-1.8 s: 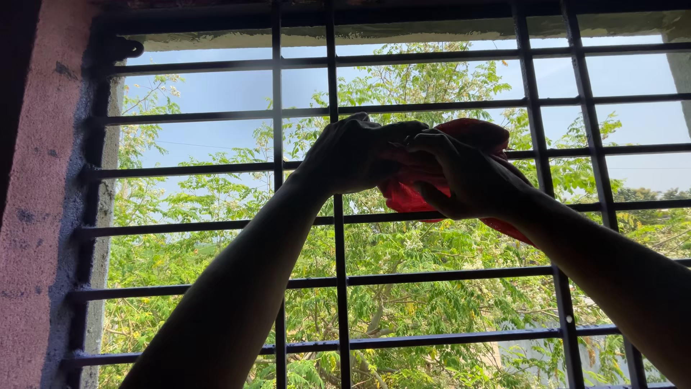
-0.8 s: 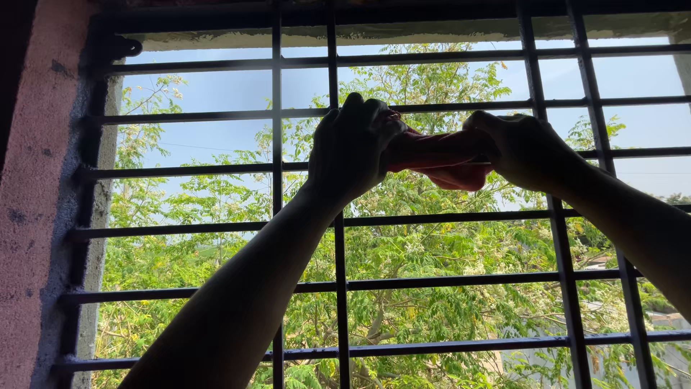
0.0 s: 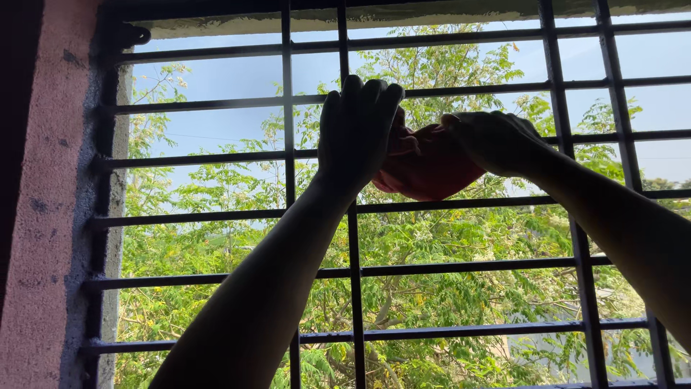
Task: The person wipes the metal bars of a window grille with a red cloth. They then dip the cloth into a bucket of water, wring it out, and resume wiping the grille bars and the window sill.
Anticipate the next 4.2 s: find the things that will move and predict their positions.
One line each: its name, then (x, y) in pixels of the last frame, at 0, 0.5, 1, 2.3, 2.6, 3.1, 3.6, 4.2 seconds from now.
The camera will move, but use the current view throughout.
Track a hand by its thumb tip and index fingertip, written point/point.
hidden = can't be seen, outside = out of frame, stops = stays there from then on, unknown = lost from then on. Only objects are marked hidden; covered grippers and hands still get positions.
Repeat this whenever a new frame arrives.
red cloth: (430, 164) (398, 178) (438, 167) (396, 168) (392, 168) (487, 298) (377, 254) (493, 263)
left hand: (391, 114)/(397, 91) (393, 110)/(398, 80) (404, 119)/(414, 93) (381, 133)/(382, 104) (357, 154)/(356, 141) (356, 160)/(344, 145) (356, 163)/(348, 149) (365, 191)/(364, 181)
right hand: (445, 119)/(443, 127) (391, 141)/(408, 141) (461, 131)/(468, 134) (364, 135)/(363, 96) (372, 171)/(383, 111) (469, 264)/(461, 254) (380, 197)/(381, 180) (452, 223)/(464, 206)

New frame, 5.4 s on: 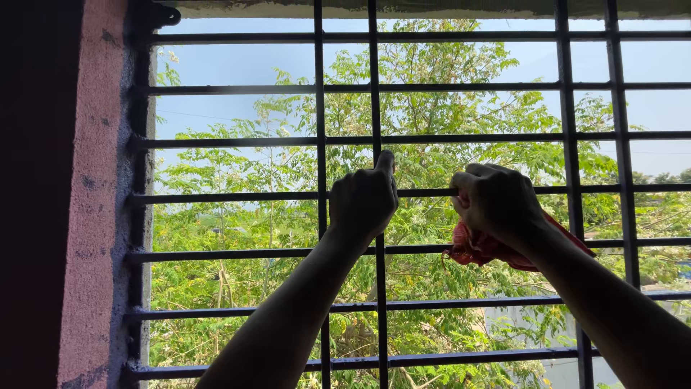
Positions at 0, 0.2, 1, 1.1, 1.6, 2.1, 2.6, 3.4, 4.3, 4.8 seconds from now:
red cloth: (494, 244) (428, 247) (426, 246) (420, 245) (504, 231) (440, 251) (409, 271) (470, 261) (458, 268) (518, 270)
left hand: (388, 174)/(386, 159) (390, 176)/(387, 163) (394, 174)/(388, 164) (393, 173)/(388, 167) (394, 247)/(386, 217) (389, 243)/(386, 207) (392, 238)/(373, 210) (387, 246)/(374, 219) (381, 244)/(373, 223) (382, 243)/(376, 224)
right hand: (452, 199)/(458, 194) (399, 199)/(403, 190) (398, 203)/(403, 192) (401, 200)/(402, 191) (493, 209)/(531, 166) (424, 231)/(464, 208) (399, 239)/(401, 206) (416, 254)/(428, 240) (417, 272)/(420, 233) (466, 259)/(474, 239)

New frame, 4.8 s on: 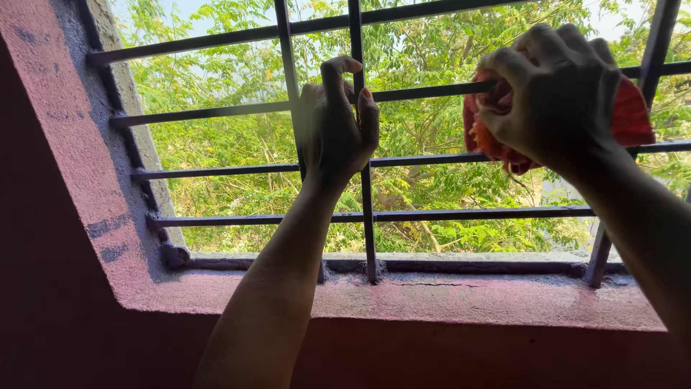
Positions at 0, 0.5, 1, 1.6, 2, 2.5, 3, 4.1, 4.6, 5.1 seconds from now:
red cloth: (545, 119) (479, 120) (479, 115) (519, 129) (562, 103) (472, 184) (523, 194) (555, 191) (444, 195) (580, 183)
left hand: (365, 92)/(356, 66) (366, 92)/(358, 65) (365, 85)/(357, 64) (367, 91)/(363, 73) (365, 90)/(365, 74) (364, 86)/(360, 72) (363, 91)/(364, 79) (372, 151)/(361, 121) (377, 154)/(361, 125) (370, 152)/(361, 123)
right hand: (480, 110)/(492, 80) (427, 122)/(431, 73) (417, 114)/(425, 76) (463, 115)/(475, 76) (548, 138)/(559, 80) (429, 194)/(411, 137) (459, 177)/(466, 151) (524, 167)/(540, 147) (384, 176)/(391, 153) (508, 167)/(519, 147)

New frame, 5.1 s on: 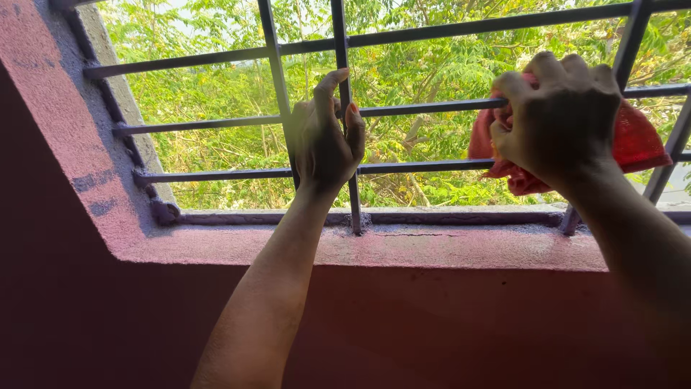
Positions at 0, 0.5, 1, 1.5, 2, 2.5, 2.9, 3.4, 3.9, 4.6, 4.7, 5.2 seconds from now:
red cloth: (561, 135) (433, 147) (529, 136) (418, 198) (483, 211) (424, 211) (467, 208) (493, 230) (450, 217) (455, 220) (439, 214) (456, 229)
right hand: (493, 121)/(504, 99) (375, 128)/(375, 104) (517, 120)/(516, 105) (372, 198)/(364, 156) (448, 186)/(465, 165) (384, 198)/(378, 160) (427, 177)/(440, 161) (486, 247)/(466, 218) (418, 192)/(423, 184) (410, 207)/(400, 177) (390, 209)/(375, 184) (433, 231)/(425, 208)

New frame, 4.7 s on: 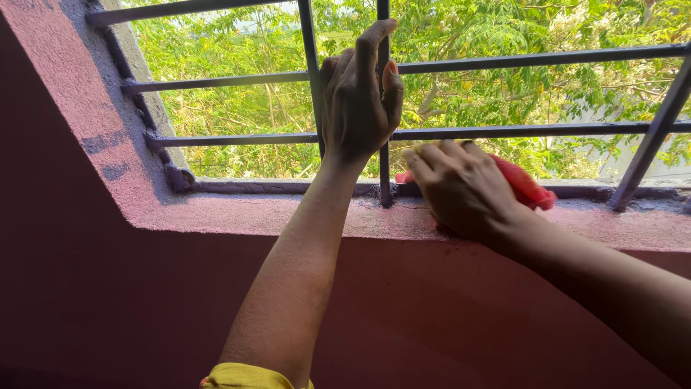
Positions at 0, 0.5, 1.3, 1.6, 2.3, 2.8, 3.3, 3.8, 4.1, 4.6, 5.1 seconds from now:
red cloth: (480, 184) (496, 200) (466, 201) (547, 203) (530, 207) (477, 206) (559, 213) (467, 203) (528, 209) (498, 207) (626, 232)
left hand: (393, 63)/(389, 23) (394, 63)/(392, 24) (391, 66)/(394, 23) (391, 62)/(392, 24) (393, 65)/(395, 26) (394, 59)/(395, 25) (394, 57)/(393, 25) (396, 60)/(394, 30) (390, 64)/(394, 27) (399, 70)/(401, 43) (389, 102)/(399, 50)
right hand: (425, 177)/(409, 150) (472, 202)/(462, 177) (428, 200)/(418, 176) (517, 197)/(508, 170) (493, 193)/(483, 180) (423, 191)/(403, 176) (537, 198)/(535, 190) (411, 196)/(409, 187) (492, 187)/(487, 182) (429, 217)/(419, 205) (604, 222)/(597, 225)

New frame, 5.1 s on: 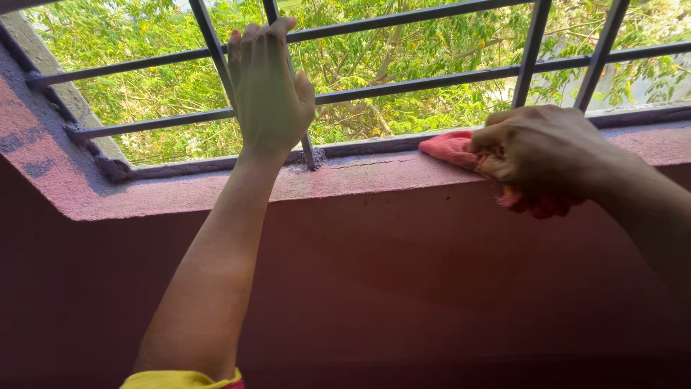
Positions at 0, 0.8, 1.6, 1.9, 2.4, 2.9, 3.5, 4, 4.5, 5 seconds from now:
red cloth: (502, 168) (585, 180) outside outside outside outside outside outside outside outside
left hand: (295, 76)/(287, 26) (462, 142)/(455, 114) outside outside outside unknown
right hand: (484, 161)/(484, 165) (565, 157)/(551, 153) outside outside outside unknown

